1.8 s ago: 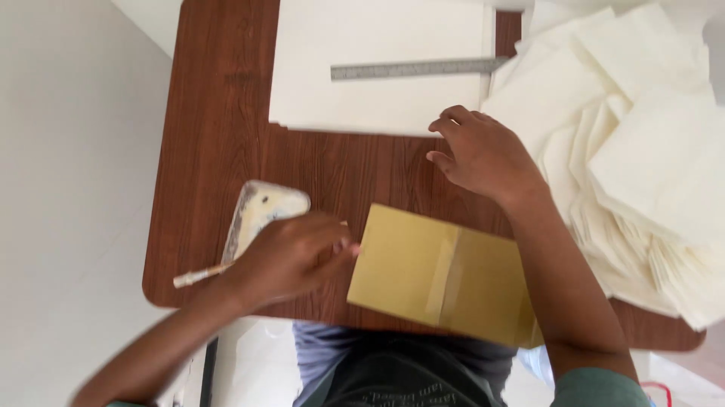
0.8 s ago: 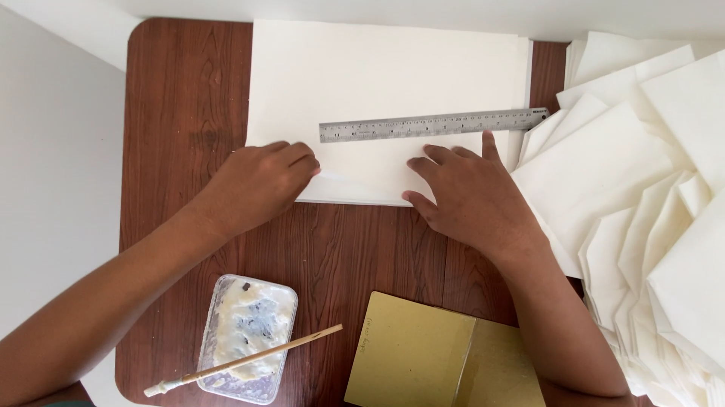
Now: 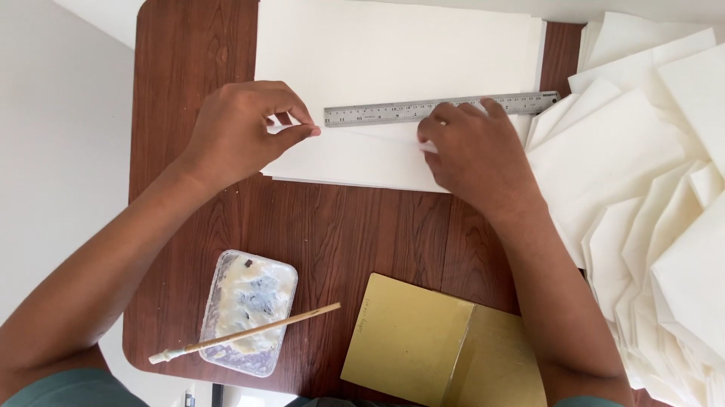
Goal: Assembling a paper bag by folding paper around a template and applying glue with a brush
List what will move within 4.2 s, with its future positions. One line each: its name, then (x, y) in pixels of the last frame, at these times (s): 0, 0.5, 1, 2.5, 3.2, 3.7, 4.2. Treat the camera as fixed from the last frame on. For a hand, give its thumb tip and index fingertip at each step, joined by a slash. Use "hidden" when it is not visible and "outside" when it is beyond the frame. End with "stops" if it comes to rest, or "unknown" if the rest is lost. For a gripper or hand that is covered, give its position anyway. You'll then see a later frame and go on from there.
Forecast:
yellow cardboard template: (459, 348) (459, 348) hidden outside outside hidden hidden
white paper sheet: (397, 79) (395, 152) outside outside outside outside (443, 401)
left hand: (317, 126)/(310, 130) (167, 228)/(207, 211) (243, 392)/outside outside outside unknown
right hand: (432, 149)/(429, 138) (574, 168)/(547, 141) outside outside outside outside outside

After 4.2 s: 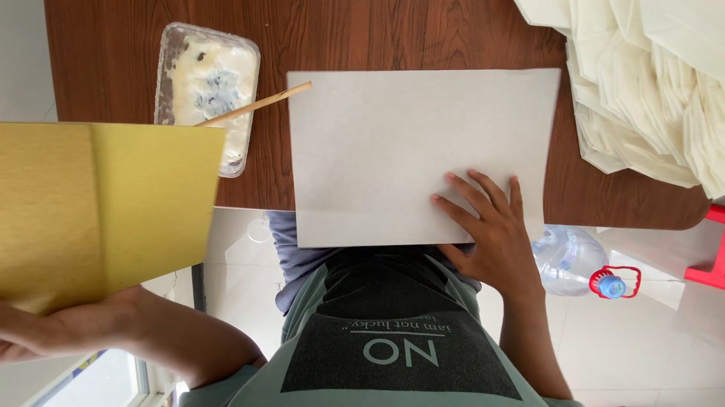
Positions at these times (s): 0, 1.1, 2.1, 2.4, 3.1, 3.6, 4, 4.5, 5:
yellow cardboard template: hidden (448, 139) (444, 79) (455, 71) (418, 90) (409, 76) (406, 68) stops
white paper sheet: (421, 158) (328, 134) (328, 134) (328, 134) (377, 142) (388, 138) stops
clear plastic glue tub: (207, 96) (207, 96) (165, 79) (176, 97) stops
wooden glue brush: (221, 118) (221, 118) (162, 111) (179, 115) stops
right hand: (446, 240)/(435, 198) (524, 186)/(502, 144) (500, 131)/(499, 103) (501, 118)/(488, 74) (467, 128)/(474, 106) (421, 197)/(420, 171) (428, 192)/(421, 164) (434, 189)/(424, 164) (439, 186)/(425, 164)

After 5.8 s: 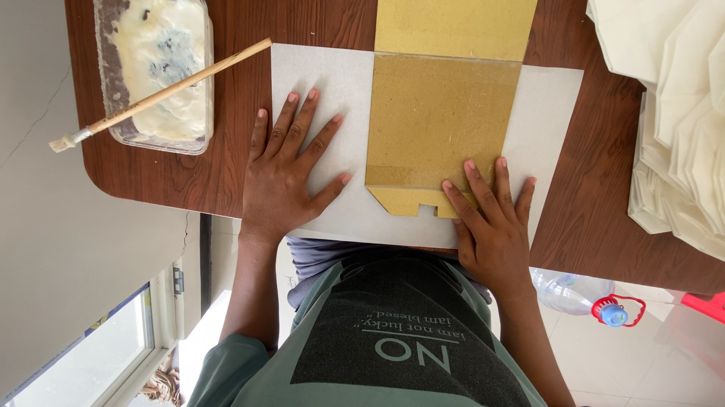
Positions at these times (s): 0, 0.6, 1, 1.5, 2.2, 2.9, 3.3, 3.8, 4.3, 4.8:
yellow cardboard template: (446, 66) (450, 64) (450, 66) (450, 67) (478, 49) stops
white paper sheet: (410, 147) (410, 147) (410, 147) (410, 147) (413, 148) (454, 163) (455, 157) stops
left hand: (350, 171)/(340, 115) (349, 171)/(340, 115) (350, 171)/(339, 115) (350, 171)/(339, 115) (286, 226)/(299, 241) (436, 257)/(418, 262) (445, 262)/(434, 236) (421, 196)/(445, 135) (414, 161)/(446, 129) (401, 130)/(433, 122)
right hand: (459, 211)/(447, 183) (457, 212)/(446, 183) (457, 212)/(446, 183) (455, 211)/(446, 182) (451, 215)/(443, 186) (445, 216)/(440, 184) (446, 215)/(435, 186) (448, 216)/(434, 189) (458, 220)/(447, 186) (374, 242)/(363, 198)

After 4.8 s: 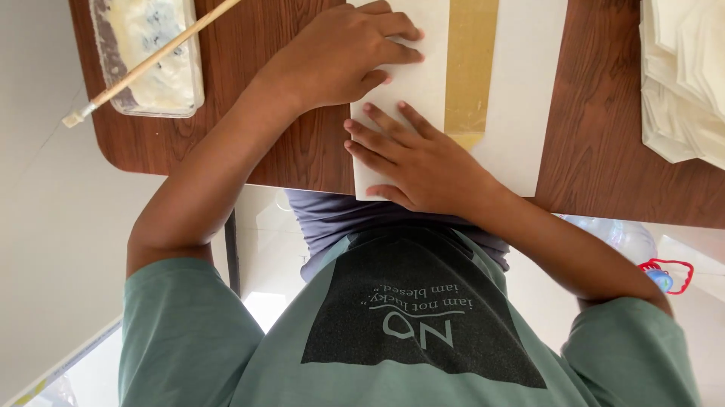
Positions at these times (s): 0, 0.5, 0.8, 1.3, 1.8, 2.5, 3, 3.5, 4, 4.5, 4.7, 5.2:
white paper sheet: (439, 93) (442, 94) (442, 96) (449, 100) (450, 109) (446, 112) (447, 114) (447, 108) (425, 105) (425, 108) (424, 108) (432, 101)
left hand: (386, 74)/(418, 60) (409, 81)/(409, 61) (426, 87)/(410, 59) (446, 81)/(419, 30) (441, 90)/(461, 25) (440, 107)/(508, 97) (448, 105)/(481, 106) (446, 83)/(441, 25) (437, 55)/(429, 9) (423, 27)/(427, 16) (421, 26)/(430, 12) (415, 14)/outside
right hand: (368, 190)/(353, 146) (356, 236)/(333, 187) (463, 129)/(469, 97) (541, 84)/(573, 51) (548, 74)/(560, 93) (547, 69)/(556, 86) (547, 68)/(557, 89) (552, 68)/(562, 96) (463, 67)/(481, 79) (444, 67)/(462, 79) (442, 68)/(461, 81) (513, 40)/(523, 71)

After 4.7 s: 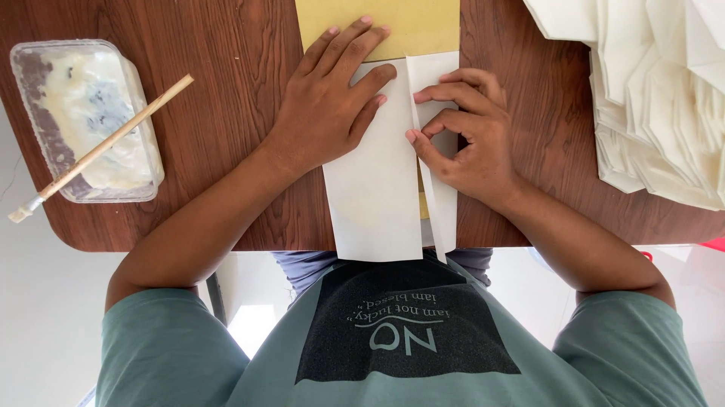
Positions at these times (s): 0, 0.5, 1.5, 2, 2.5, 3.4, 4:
white paper sheet: (393, 158) (400, 150) (389, 147) (382, 149) (380, 153) (378, 147) (376, 148)
left hand: (382, 89)/(389, 73) (375, 79)/(388, 45) (375, 76)/(383, 36) (373, 71)/(381, 40) (375, 70)/(375, 57) (373, 187)/(383, 47) (388, 122)/(387, 51)
right hand: (407, 128)/(426, 140) (472, 103)/(485, 128) (422, 109)/(435, 123) (414, 122)/(397, 114) (408, 121)/(392, 90) (386, 171)/(403, 70) (390, 161)/(401, 68)

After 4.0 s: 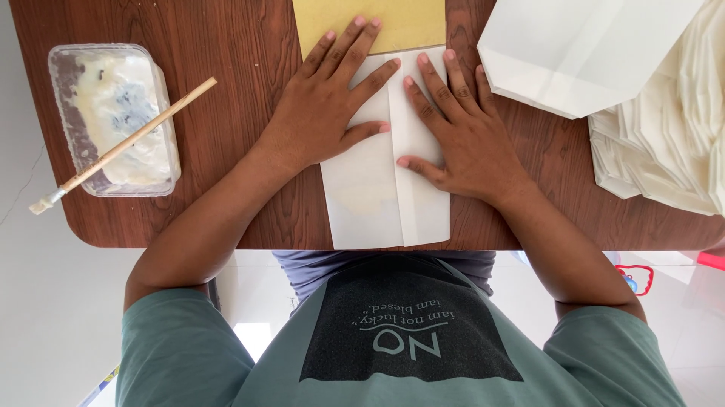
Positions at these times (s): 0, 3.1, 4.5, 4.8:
white paper sheet: (383, 149) (371, 157) (368, 155) (365, 154)
left hand: (395, 126)/(395, 60) (405, 91)/(420, 48) (363, 210)/(360, 120) (365, 220)/(360, 121)
right hand: (397, 161)/(408, 75) (435, 37)/(436, 52) (405, 176)/(415, 103) (395, 181)/(403, 97)

